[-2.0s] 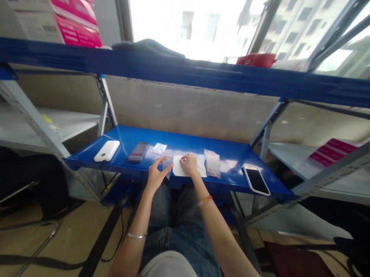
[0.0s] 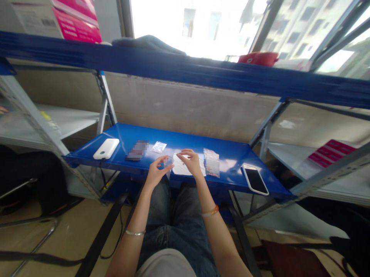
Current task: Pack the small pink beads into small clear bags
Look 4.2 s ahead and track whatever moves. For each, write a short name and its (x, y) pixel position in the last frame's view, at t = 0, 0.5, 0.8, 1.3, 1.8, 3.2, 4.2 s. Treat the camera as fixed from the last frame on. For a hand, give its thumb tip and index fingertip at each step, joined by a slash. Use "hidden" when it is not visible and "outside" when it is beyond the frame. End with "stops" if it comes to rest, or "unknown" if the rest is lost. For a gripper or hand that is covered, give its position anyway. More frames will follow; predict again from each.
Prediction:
small pink bead: hidden hidden hidden (184, 160) (172, 157) hidden hidden
right hand: (178, 155)/(178, 155) (181, 155)/(181, 155) (183, 164)/(182, 163) (185, 161)/(184, 161) (174, 156)/(174, 157) (185, 160)/(187, 162) (185, 158)/(187, 159)

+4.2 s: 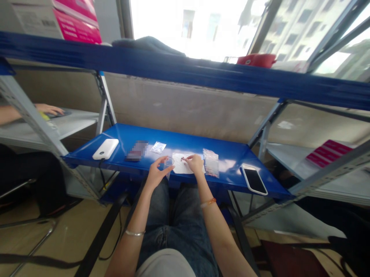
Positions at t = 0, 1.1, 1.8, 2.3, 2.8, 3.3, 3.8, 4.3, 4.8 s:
small clear zip bag: (168, 164) (172, 168) (177, 169) (178, 169) (177, 168) (177, 169) stops
left hand: (173, 166)/(168, 157) (178, 166)/(171, 159) (172, 161)/(170, 162) (173, 162)/(172, 162) (172, 162)/(172, 162) (174, 163)/(173, 163) (175, 164)/(175, 165) (176, 165)/(176, 166) (176, 164)/(177, 167)
right hand: (185, 158)/(187, 160) (174, 171)/(175, 160) (181, 163)/(180, 163) (183, 162)/(182, 164) (185, 161)/(184, 163) (182, 162)/(181, 164) (181, 164)/(180, 165) stops

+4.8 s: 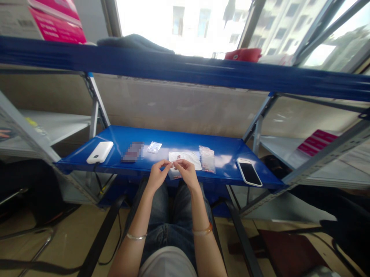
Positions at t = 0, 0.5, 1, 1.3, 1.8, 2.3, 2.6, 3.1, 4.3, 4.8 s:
small clear zip bag: (175, 170) (176, 173) (176, 176) (176, 176) (178, 176) (181, 177) (193, 173) (211, 162) stops
white paper sheet: (185, 160) (185, 160) (185, 160) (185, 160) (185, 160) (185, 160) (185, 160) (185, 160) (179, 159) (177, 160)
left hand: (172, 163)/(173, 166) (175, 168)/(176, 171) (174, 168)/(177, 173) (175, 168)/(177, 170) (177, 169)/(178, 171) (179, 167)/(179, 169) (188, 161)/(188, 163) (206, 182)/(210, 172) (177, 167)/(180, 165) (155, 154)/(156, 153)
right hand: (175, 163)/(174, 164) (176, 168)/(176, 170) (174, 170)/(175, 172) (177, 170)/(176, 171) (180, 171)/(178, 172) (186, 171)/(179, 169) (197, 173)/(193, 173) (211, 168)/(216, 163) (190, 164)/(189, 162) (187, 166)/(185, 166)

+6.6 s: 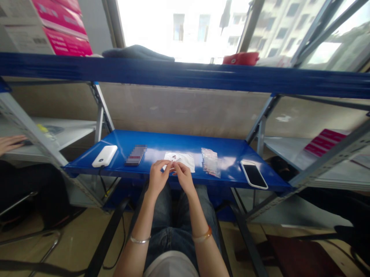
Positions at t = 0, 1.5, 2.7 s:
left hand: (171, 163)/(173, 164) (176, 166)/(177, 166) (177, 174)/(173, 165)
right hand: (174, 163)/(170, 167) (176, 164)/(176, 161) (183, 162)/(182, 158)

